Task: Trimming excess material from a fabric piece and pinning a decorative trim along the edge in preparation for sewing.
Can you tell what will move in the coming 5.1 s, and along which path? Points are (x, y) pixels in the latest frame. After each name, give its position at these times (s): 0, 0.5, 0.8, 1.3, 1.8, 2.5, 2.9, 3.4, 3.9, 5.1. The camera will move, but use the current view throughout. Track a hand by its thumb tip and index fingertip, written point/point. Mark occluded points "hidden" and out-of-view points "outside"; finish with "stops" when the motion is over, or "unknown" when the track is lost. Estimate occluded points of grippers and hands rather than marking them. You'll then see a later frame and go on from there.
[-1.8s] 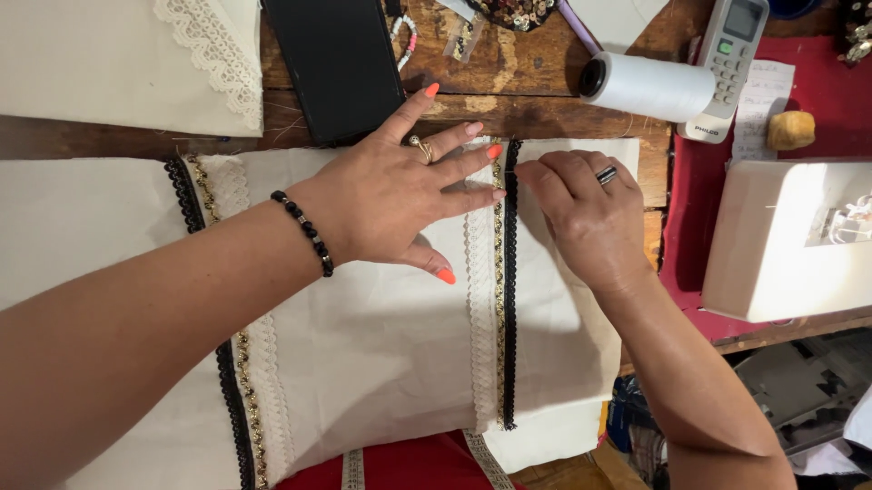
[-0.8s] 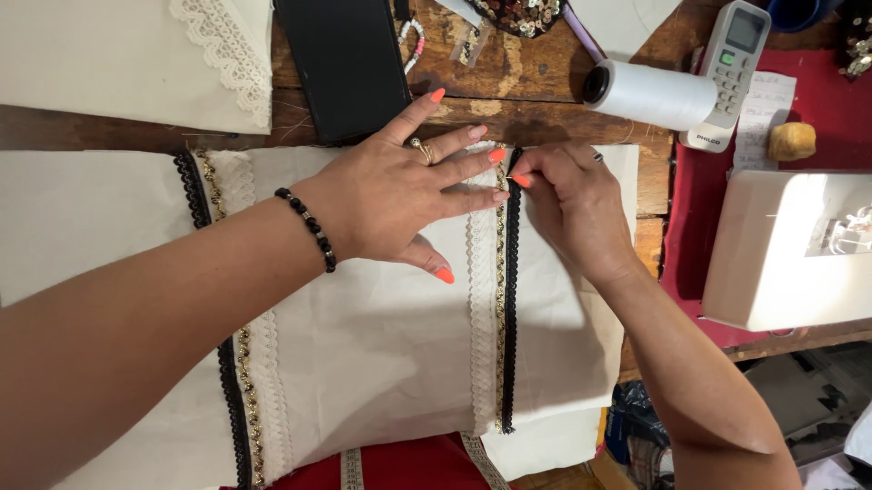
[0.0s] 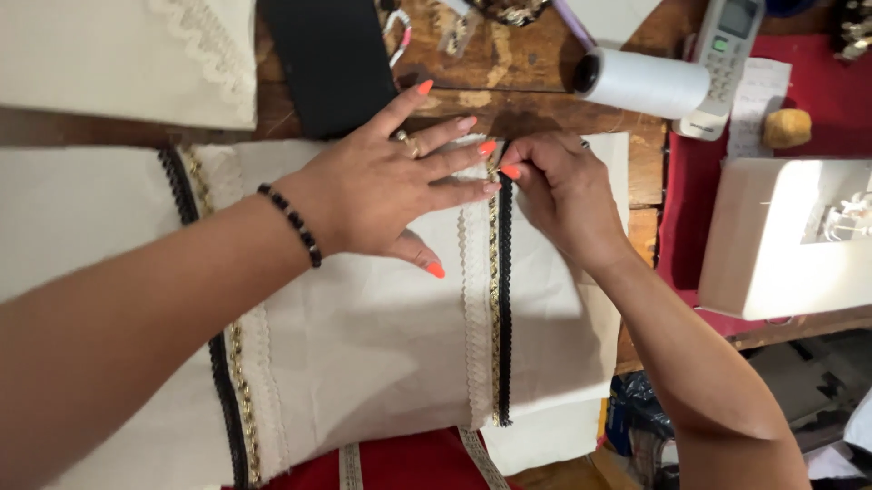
black smartphone with beaded strap: (328, 49) (328, 49) (328, 49) (328, 49) (328, 49) (328, 49) (328, 49) (328, 49) (304, 3) outside
left hand: (437, 270)/(494, 187) (440, 272)/(491, 188) (441, 271)/(491, 187) (438, 261)/(486, 185) (447, 264)/(471, 165) (452, 266)/(476, 167) (448, 297)/(475, 213) (438, 285)/(442, 194) (294, 94)/(264, 51) (209, 12)/outside
right hand: (517, 161)/(512, 164) (508, 163)/(505, 163) (515, 193)/(515, 159) (493, 230)/(489, 170) (472, 259)/(487, 158) (517, 207)/(524, 137) (459, 307)/(485, 211) (514, 271)/(521, 208) (385, 88)/(389, 64) (383, 72)/outside

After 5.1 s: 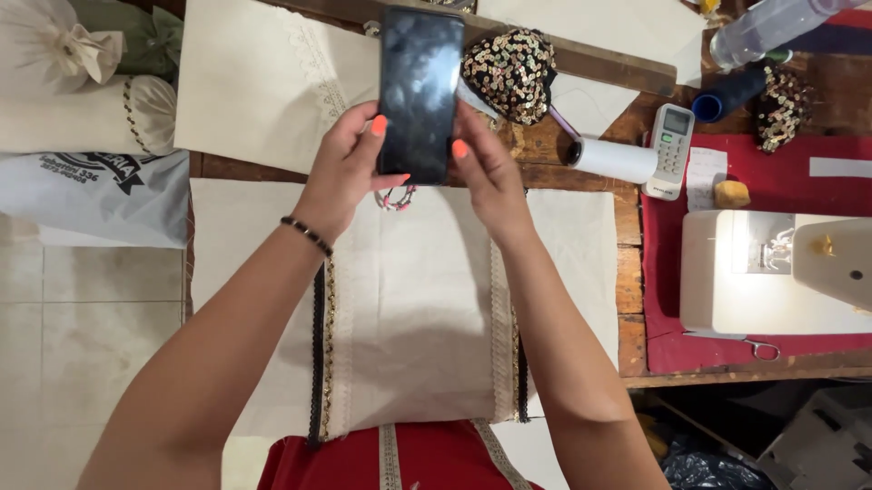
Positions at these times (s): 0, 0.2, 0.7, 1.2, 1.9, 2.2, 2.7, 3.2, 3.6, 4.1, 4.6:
black smartphone with beaded strap: (418, 95) (433, 96) (424, 101) (404, 82) (414, 154) hidden hidden hidden hidden hidden hidden
left hand: (380, 117)/(392, 106) (397, 121)/(408, 104) (395, 116)/(394, 104) (383, 97)/(364, 80) (498, 300)/(479, 231) (489, 299)/(472, 231) (507, 310)/(506, 255) (500, 307)/(501, 252) (503, 299)/(502, 243) (496, 294)/(500, 241) (505, 304)/(517, 260)
right hand: (455, 147)/(453, 104) (467, 133)/(474, 94) (467, 185)/(487, 138) (525, 304)/(523, 279) (528, 360)/(562, 310) (523, 370)/(557, 314) (502, 381)/(517, 321) (496, 341)/(516, 280) (496, 326)/(516, 260) (494, 320)/(512, 255) (502, 371)/(511, 307)

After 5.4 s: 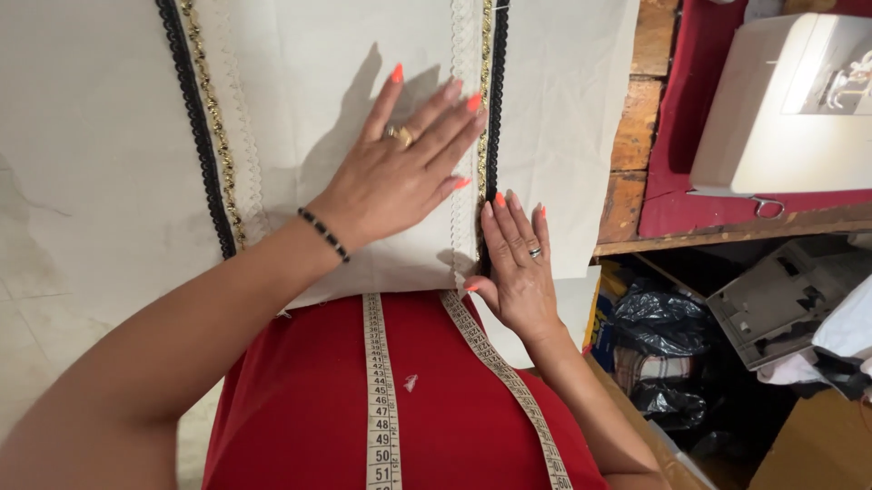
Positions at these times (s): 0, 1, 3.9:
left hand: (462, 183)/(484, 118) (493, 132)/(495, 50) (487, 148)/(489, 55)
right hand: (464, 288)/(486, 211) (443, 285)/(472, 207) unknown

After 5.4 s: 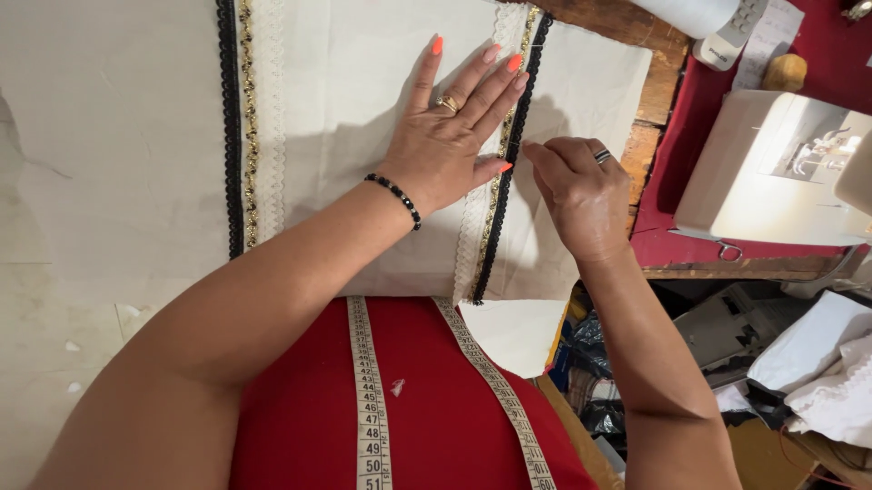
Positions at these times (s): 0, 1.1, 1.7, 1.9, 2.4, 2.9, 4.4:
left hand: (510, 166)/(526, 75) (509, 166)/(527, 76) (509, 165)/(528, 77) (508, 164)/(525, 77) (507, 164)/(526, 76) (517, 155)/(529, 72) (515, 110)/(543, 36)
right hand: (540, 146)/(527, 146) (536, 137)/(531, 146) (527, 141)/(519, 145) (524, 139)/(520, 144) (521, 157)/(505, 133) (535, 146)/(513, 131) unknown

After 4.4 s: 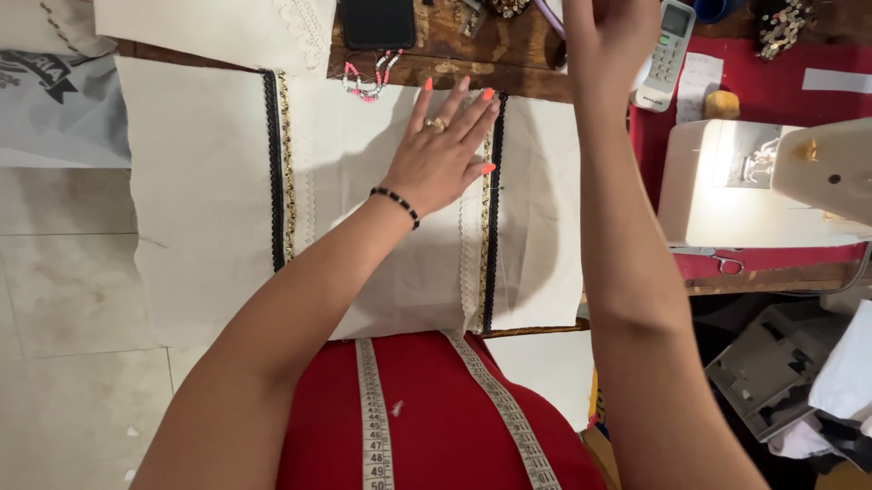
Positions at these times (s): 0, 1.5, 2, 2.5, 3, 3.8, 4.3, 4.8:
thin straight pin: hidden (521, 342) (498, 336) (477, 315) (481, 324) hidden hidden hidden
black lace trim strip: (495, 212) (495, 212) (495, 212) (495, 212) (495, 212) (491, 200) (491, 200) (491, 192)
left hand: (486, 163)/(496, 107) (446, 283)/(456, 223) (453, 313)/(467, 304) (458, 314)/(471, 306) (455, 315)/(469, 307) (458, 313)/(471, 305) (458, 313)/(472, 304) (487, 260)/(489, 210)

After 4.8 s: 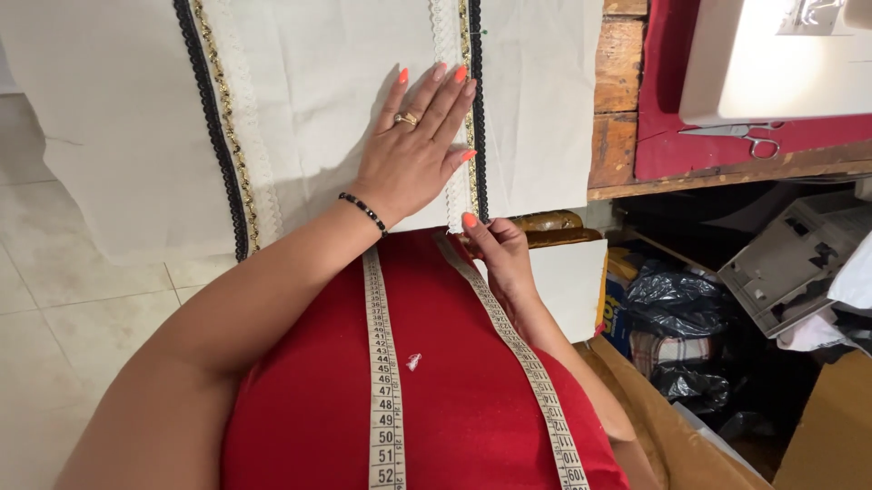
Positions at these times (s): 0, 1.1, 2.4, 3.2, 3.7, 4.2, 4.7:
left hand: (477, 149)/(475, 83) (481, 180)/(486, 93) stops
right hand: (468, 217)/(486, 244) (466, 222)/(475, 238) (495, 160)/(488, 155) (491, 153)/(486, 158) (490, 155)/(487, 156) (509, 145)/(485, 155) (491, 152)/(484, 157)

